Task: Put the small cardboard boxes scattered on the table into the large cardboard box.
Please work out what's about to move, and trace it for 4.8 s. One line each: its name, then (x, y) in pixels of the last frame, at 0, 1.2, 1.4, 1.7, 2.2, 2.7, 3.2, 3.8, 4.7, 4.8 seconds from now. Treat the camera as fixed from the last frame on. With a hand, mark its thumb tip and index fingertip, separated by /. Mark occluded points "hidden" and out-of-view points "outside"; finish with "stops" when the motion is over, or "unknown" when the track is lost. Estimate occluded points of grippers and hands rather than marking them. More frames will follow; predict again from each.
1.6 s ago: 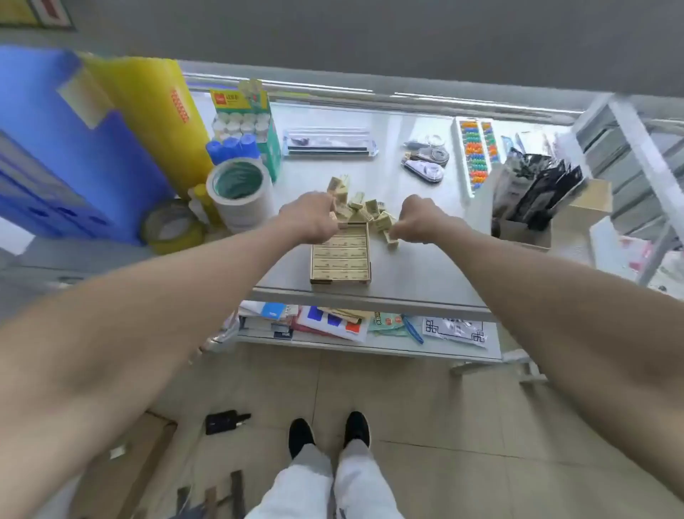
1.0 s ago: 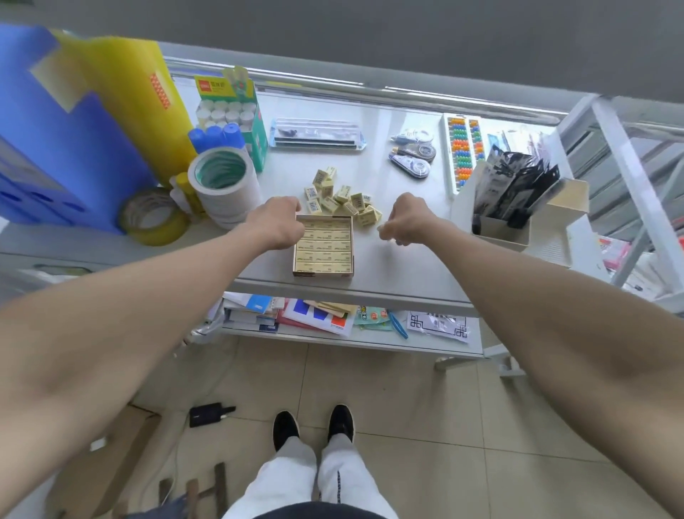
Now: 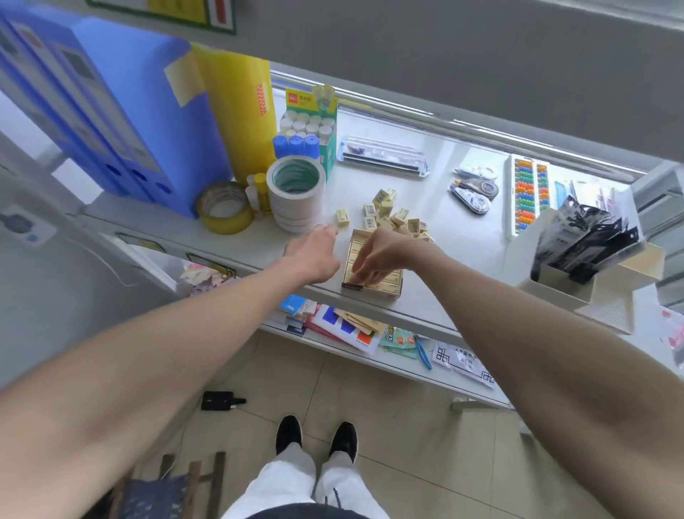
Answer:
small cream cardboard box: hidden (416, 236) (380, 237) (357, 260) stops
small cream cardboard box: hidden hidden hidden hidden (408, 229) (370, 225) (360, 243) stops
small cream cardboard box: hidden hidden hidden hidden hidden hidden hidden (393, 216) (360, 234) (360, 235)
left hand: (325, 254)/(333, 227) (344, 227)/(351, 211) (337, 232)/(342, 218) (335, 230)/(340, 217) (363, 219)/(370, 205) (347, 224)/(351, 209) (345, 217)/(353, 202) (367, 211)/(372, 199) (336, 236)/(338, 219) (334, 234)/(337, 217)
right hand: (352, 277)/(354, 272) (416, 248)/(428, 247) (384, 248)/(389, 245) (372, 256)/(373, 254) (408, 228)/(410, 224) (368, 225)/(379, 230) (396, 203)/(397, 211) (396, 216)/(398, 208) (365, 238)/(369, 236) (369, 237)/(372, 236)

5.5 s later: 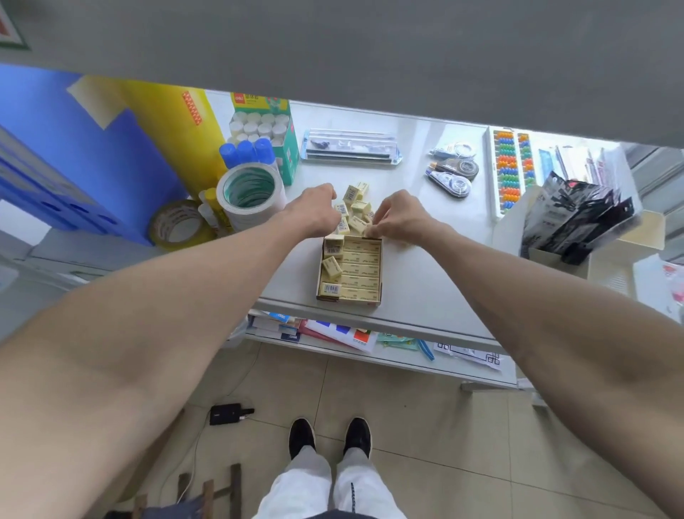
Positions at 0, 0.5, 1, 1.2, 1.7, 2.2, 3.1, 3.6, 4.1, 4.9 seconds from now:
small cream cardboard box: (369, 231) (364, 228) (328, 262) stops
small cream cardboard box: hidden hidden hidden hidden (411, 233) (385, 250) (331, 286) stops
small cream cardboard box: hidden hidden hidden hidden hidden hidden (398, 234) (393, 233) (402, 225) (351, 247)
left hand: (327, 213)/(332, 195) (319, 222)/(324, 203) (303, 244)/(312, 222) (323, 234)/(329, 213) (388, 232)/(389, 211) (328, 231)/(323, 215) (293, 244)/(301, 223) (321, 230)/(332, 214) (330, 227)/(344, 212) (312, 225)/(320, 210)
right hand: (365, 234)/(374, 227) (360, 233)/(371, 227) (326, 247)/(343, 252) (392, 217)/(393, 222) (412, 238)/(416, 226) (392, 254)/(393, 240) (338, 282)/(341, 276) (400, 228)/(404, 222) (395, 229)/(406, 222) (355, 256)/(365, 248)

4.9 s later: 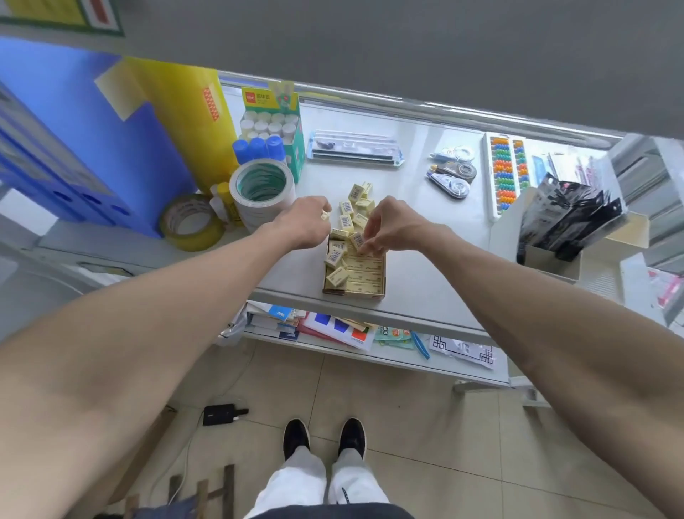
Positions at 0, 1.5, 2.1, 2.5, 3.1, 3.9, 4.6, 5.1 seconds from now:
small cream cardboard box: hidden (373, 230) (355, 273) stops
small cream cardboard box: hidden hidden (375, 220) (375, 220) (378, 217) (357, 285) stops
small cream cardboard box: hidden hidden hidden (361, 222) (361, 222) (361, 222) (361, 222) (372, 211)
left hand: (320, 221)/(327, 206) (329, 239)/(337, 218) (320, 255)/(327, 227) (322, 238)/(330, 216) (334, 216)/(339, 198) (332, 236)/(338, 215) (330, 219)/(336, 199) (331, 220)/(337, 203)
right hand: (361, 251)/(370, 243) (381, 240)/(379, 237) (361, 273)/(364, 269) (364, 256)/(369, 259) (378, 222)/(387, 225) (360, 290)/(363, 282) (376, 222)/(377, 225) (370, 209)/(374, 204)

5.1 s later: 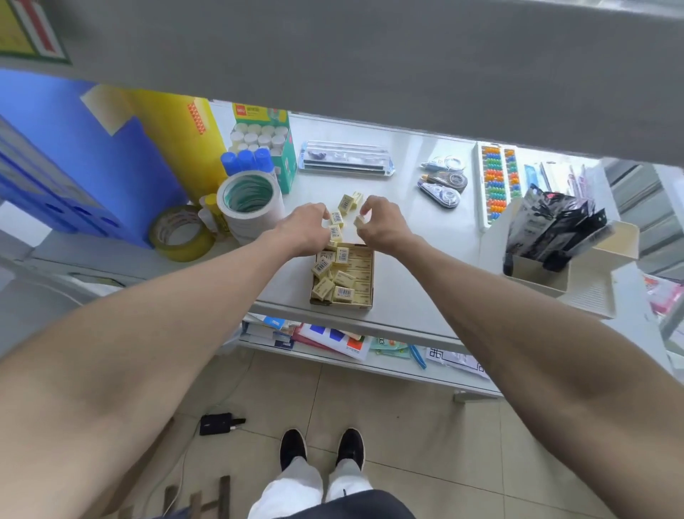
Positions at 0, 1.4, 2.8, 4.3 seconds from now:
small cream cardboard box: (361, 222) (344, 267) stops
small cream cardboard box: (346, 203) (347, 209) (357, 255) (357, 255)
small cream cardboard box: (357, 198) (357, 198) (357, 198) (363, 270)
right hand: (359, 219)/(363, 214) (351, 208)/(350, 199) (375, 221)/(369, 225) (356, 274)/(362, 265)

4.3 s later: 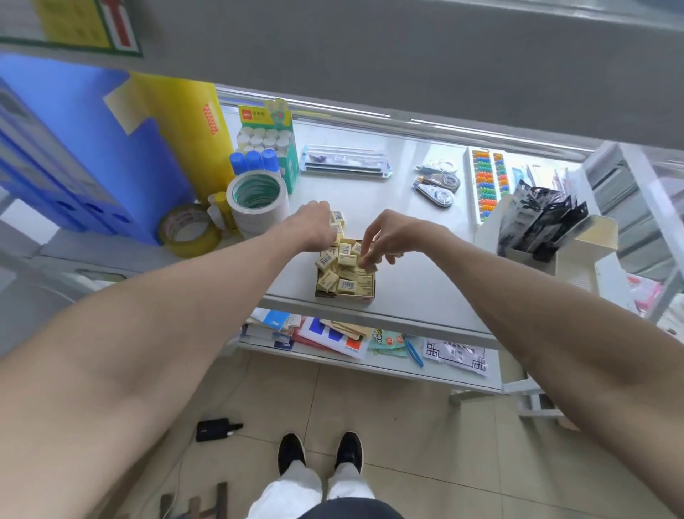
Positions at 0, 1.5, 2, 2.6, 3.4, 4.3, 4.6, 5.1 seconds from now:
small cream cardboard box: (338, 217) (364, 219) (355, 245) stops
small cream cardboard box: (339, 230) (339, 230) (339, 230) (332, 230) (351, 240) (339, 247) stops
left hand: (326, 230)/(325, 211) (334, 227)/(336, 211) (321, 231)/(327, 214) (316, 227)/(314, 214) (329, 232)/(336, 214) (309, 230)/(315, 215) (308, 242)/(313, 220) (297, 242)/(302, 222)
right hand: (359, 266)/(365, 258) (360, 219)/(367, 219) (352, 240)/(355, 238) (332, 236)/(342, 231) (355, 245)/(360, 239) (352, 217)/(353, 221) (320, 221)/(321, 211) (325, 220)/(322, 207)

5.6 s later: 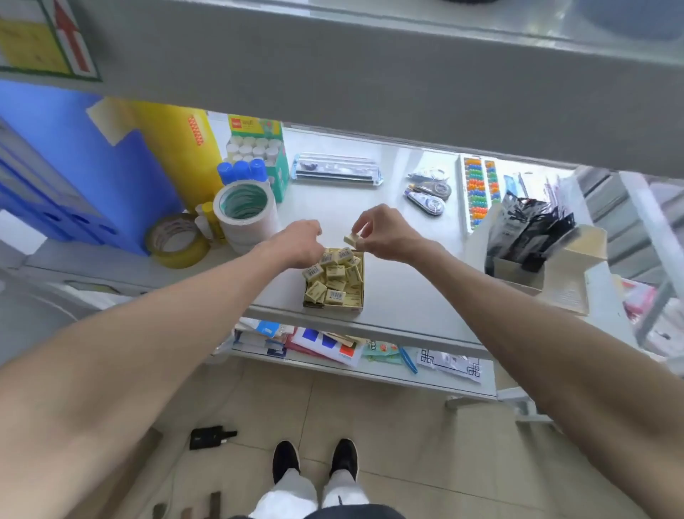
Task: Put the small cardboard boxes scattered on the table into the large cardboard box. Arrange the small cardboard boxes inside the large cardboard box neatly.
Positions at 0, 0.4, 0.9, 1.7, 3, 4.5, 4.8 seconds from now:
small cream cardboard box: (335, 296) (335, 296) (335, 296) (335, 296) (343, 298) (349, 298) (349, 298)
small cream cardboard box: (352, 240) (348, 261) stops
left hand: (314, 247)/(318, 229) (319, 250)/(319, 234) (309, 255)/(317, 234) (303, 270)/(313, 247) (318, 273)/(331, 263) (314, 254)/(327, 247) (320, 254)/(334, 246)
right hand: (348, 240)/(355, 236) (347, 269)/(351, 260) (347, 259)/(347, 253) (356, 272)/(354, 258) (354, 303)/(352, 297) stops

